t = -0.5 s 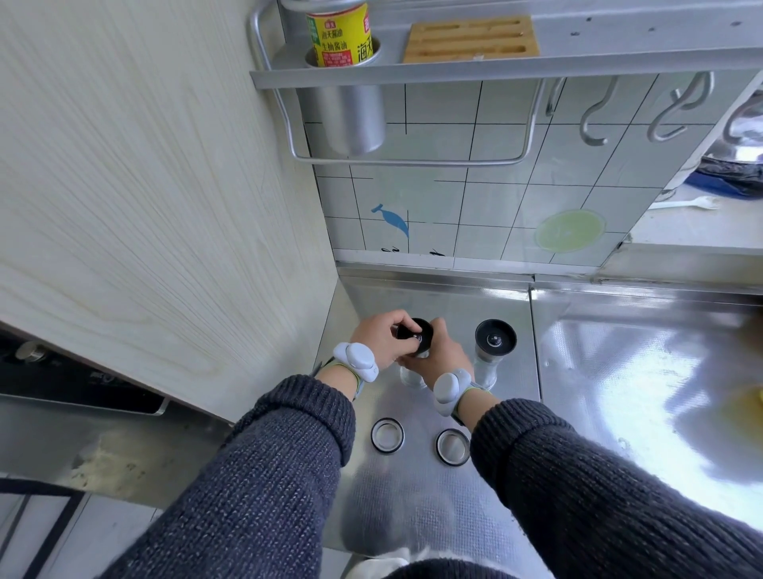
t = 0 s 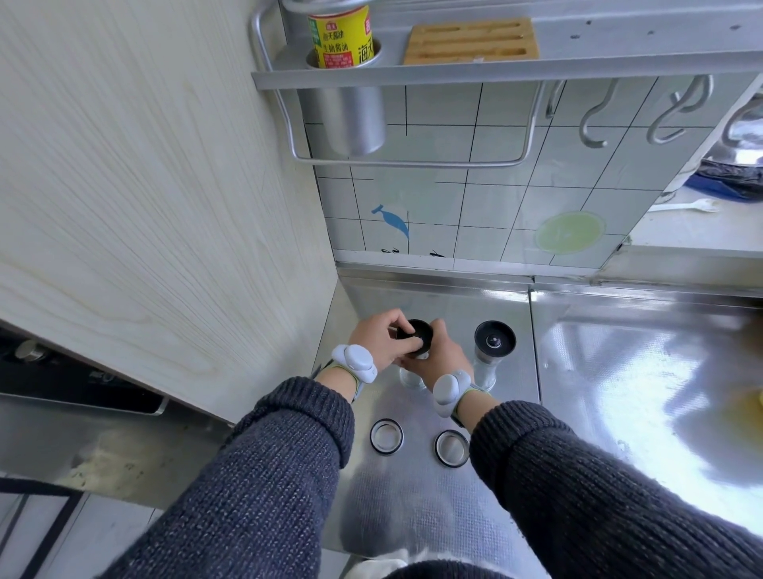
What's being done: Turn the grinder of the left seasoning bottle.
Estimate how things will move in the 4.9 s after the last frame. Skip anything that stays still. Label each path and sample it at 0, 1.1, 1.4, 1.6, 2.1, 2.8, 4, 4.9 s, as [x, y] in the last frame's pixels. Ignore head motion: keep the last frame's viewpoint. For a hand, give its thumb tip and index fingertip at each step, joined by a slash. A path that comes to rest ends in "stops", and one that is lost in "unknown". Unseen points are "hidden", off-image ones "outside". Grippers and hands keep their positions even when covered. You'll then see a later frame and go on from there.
left hand: [420, 344]/[411, 337] [412, 336]/[417, 333] [412, 337]/[418, 333] [411, 338]/[420, 334] [416, 348]/[414, 337] [413, 337]/[412, 335] [420, 346]/[411, 336] [429, 348]/[408, 304]

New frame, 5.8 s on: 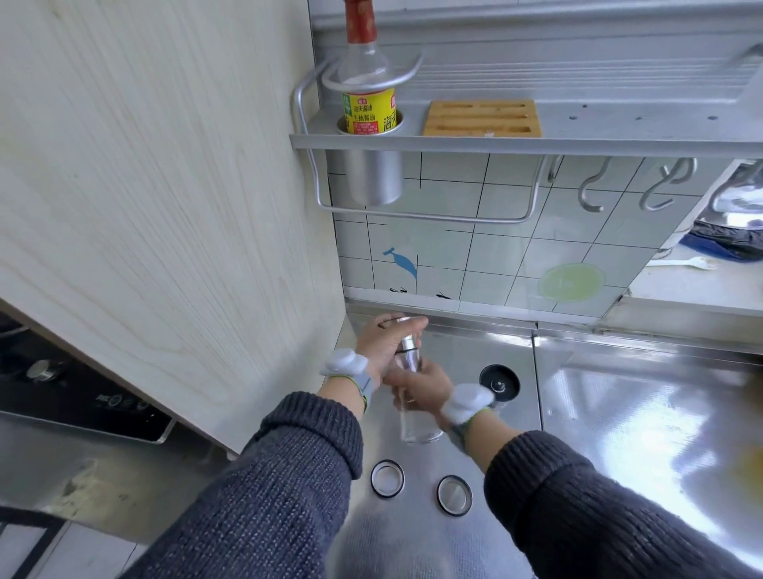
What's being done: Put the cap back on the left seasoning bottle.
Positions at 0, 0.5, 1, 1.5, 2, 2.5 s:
glass seasoning grinder with black and steel top: [411, 377] [415, 367] [410, 367] [407, 356] [412, 363] [402, 388]
left hand: [427, 320]/[413, 325] [415, 301]/[430, 304] [419, 308]/[414, 321] [421, 310]/[404, 313] [435, 363]/[413, 331] [421, 392]/[409, 359]
right hand: [386, 379]/[393, 378] [389, 362]/[395, 361] [384, 367]/[386, 367] [387, 361]/[397, 360] [401, 383]/[410, 361] [417, 400]/[404, 378]

